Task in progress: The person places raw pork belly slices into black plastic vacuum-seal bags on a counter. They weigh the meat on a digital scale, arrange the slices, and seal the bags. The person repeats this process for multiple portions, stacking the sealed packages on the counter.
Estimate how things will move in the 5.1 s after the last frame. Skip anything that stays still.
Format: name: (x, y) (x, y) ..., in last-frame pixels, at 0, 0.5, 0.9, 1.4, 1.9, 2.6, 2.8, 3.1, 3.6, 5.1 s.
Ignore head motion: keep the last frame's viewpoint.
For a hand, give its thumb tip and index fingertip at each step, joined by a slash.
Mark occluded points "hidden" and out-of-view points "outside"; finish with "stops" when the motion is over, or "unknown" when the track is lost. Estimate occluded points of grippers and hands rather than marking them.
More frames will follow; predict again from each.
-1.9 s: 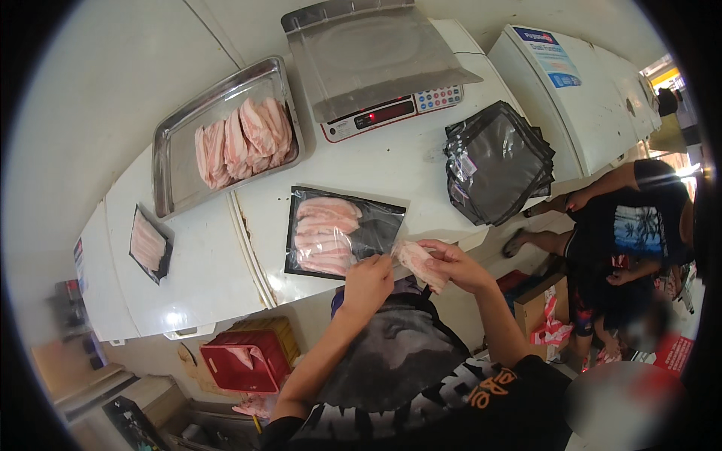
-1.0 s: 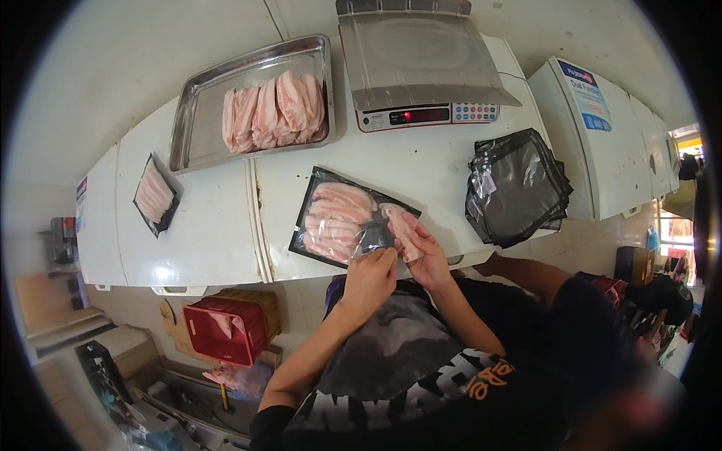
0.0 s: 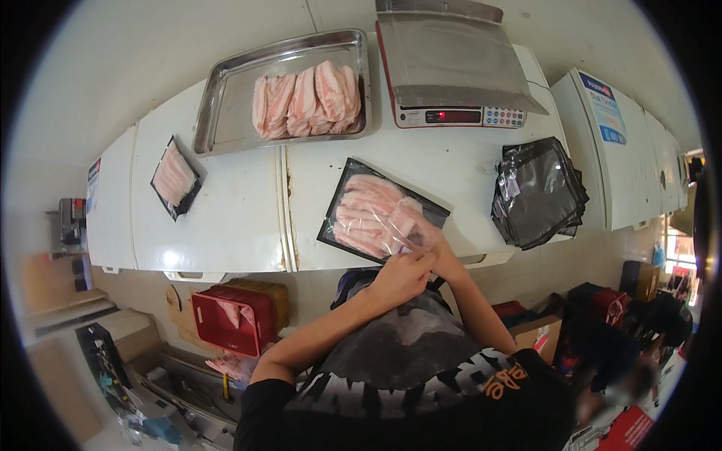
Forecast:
curved portion of pork belly slices: hidden hidden hidden hidden hidden hidden hidden (299, 94) (292, 98) (434, 61)
left hand: (427, 268)/(428, 264) (432, 265)/(433, 261) (433, 264)/(433, 262) (430, 267)/(429, 265) (388, 282)/(376, 288) (264, 254)/(261, 266) (267, 263)/(264, 274) (261, 270)/(258, 280) (243, 262)/(240, 271) (350, 275)/(353, 280)
right hand: (404, 246)/(401, 209) (408, 249)/(391, 228) (395, 240)/(379, 218) (382, 241)/(365, 221) (476, 237)/(469, 232) (353, 99)/(347, 82) (326, 72)/(323, 54) (313, 100)/(299, 71) (307, 112)/(285, 75) (437, 210)/(448, 211)

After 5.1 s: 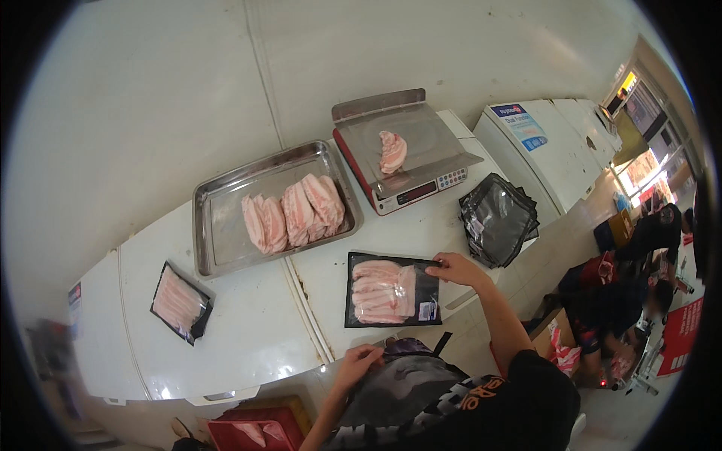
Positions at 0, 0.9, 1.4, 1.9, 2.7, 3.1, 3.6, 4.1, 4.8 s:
black vacuum bag of pork slices: (393, 291) (432, 285) (444, 153) (452, 160) stops
left hand: (377, 349)/(380, 353) (390, 263)/(404, 260) (382, 131)/(388, 133) (314, 303)/(319, 291) (309, 306)/(309, 298) (297, 334)/(292, 330) (299, 342)/(297, 342) (305, 344)/(304, 343) (306, 344)/(305, 341)
right hand: (428, 270)/(435, 267) (446, 275)/(435, 279) (474, 165)/(464, 171) (476, 261)/(470, 268) (425, 294)/(425, 292) (382, 292)/(378, 283) (306, 208)/(290, 182) (274, 213)/(275, 201) (266, 203)/(273, 195)

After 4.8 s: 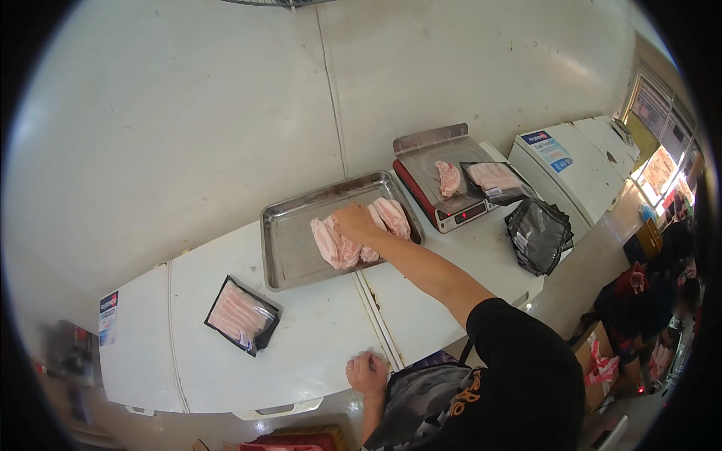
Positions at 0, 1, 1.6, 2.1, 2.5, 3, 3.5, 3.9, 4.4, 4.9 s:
pork belly slice: (347, 239) (443, 178) stops
small pork scrap: hidden hidden hidden hidden hidden hidden hidden hidden (337, 203) (318, 267)
right hand: (334, 226)/(340, 219) (428, 177)/(440, 164) (363, 228)/(362, 220) (360, 221)/(373, 198) (363, 222)/(374, 199) (356, 220)/(359, 204) (346, 238)/(350, 215) (345, 240)/(349, 219) (338, 215)/(342, 202) (336, 238)/(336, 220)

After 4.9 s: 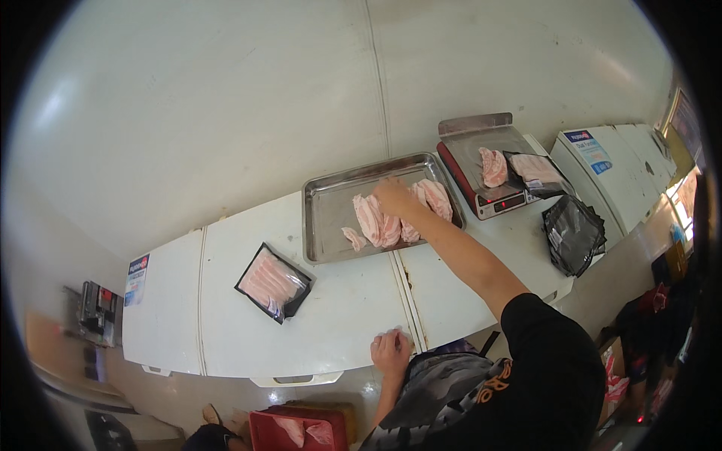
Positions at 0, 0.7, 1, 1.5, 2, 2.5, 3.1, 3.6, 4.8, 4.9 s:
thin pork belly strip: hidden (388, 222) (383, 196) (488, 165) (488, 168) (488, 168) (488, 168) (488, 168) hidden hidden
long pork belly slices: hidden hidden hidden hidden hidden hidden (392, 224) (392, 193) (490, 169) (490, 169)
right hand: (375, 214)/(376, 197) (384, 221)/(390, 200) (380, 202)/(380, 188) (488, 155)/(498, 148) (390, 215)/(396, 201) (388, 219)/(393, 197) (390, 222)/(395, 212) (389, 189)/(393, 180) (578, 195)/(571, 205) (570, 199)/(557, 213)

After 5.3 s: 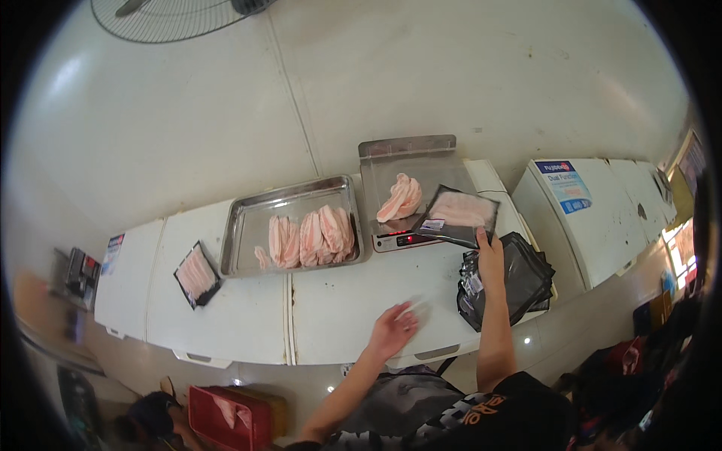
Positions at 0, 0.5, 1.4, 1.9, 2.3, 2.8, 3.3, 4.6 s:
black vacuum bag of pork slices: (459, 216) (393, 326) (334, 328) stops
long pork belly slices: (394, 198) (394, 198) (393, 205) (379, 286) (379, 317) (380, 310) (381, 319) (370, 320)
left hand: (395, 306)/(409, 304) (323, 305)/(367, 296) (289, 368)/(284, 364) (336, 323)/(346, 308) (359, 311)/(372, 304) (356, 311)/(365, 303) (369, 318)/(373, 315) (365, 323)/(370, 323)
right hand: (480, 226)/(479, 231) (440, 347)/(428, 335) (395, 204)/(386, 199) (376, 283)/(382, 265) (381, 317)/(380, 304) (394, 294)/(386, 292) (389, 306)/(390, 299) (381, 317)/(379, 309)

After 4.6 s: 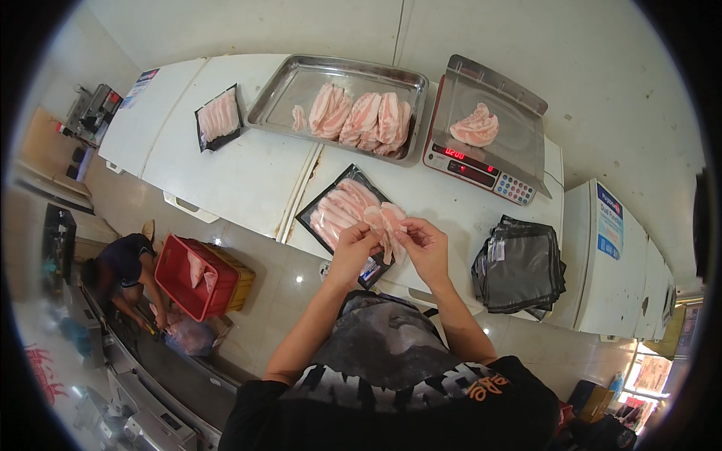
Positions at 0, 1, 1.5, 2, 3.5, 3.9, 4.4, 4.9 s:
long pork belly slices: (387, 230) (373, 231) (388, 234) (387, 238) (366, 232) (379, 242) (382, 244) (403, 243)
left hand: (379, 231)/(384, 233) (377, 252)/(366, 209) (378, 231)/(379, 217) (371, 226)/(380, 219) (349, 213)/(349, 202) (359, 223)/(357, 211) (361, 223)/(360, 208) (366, 223)/(364, 187)
right hand: (399, 232)/(400, 223) (440, 225)/(444, 212) (397, 238)/(401, 220) (399, 241)/(401, 220) (384, 252)/(395, 246) (400, 243)/(373, 231) (397, 244)/(381, 223) (415, 250)/(416, 218)

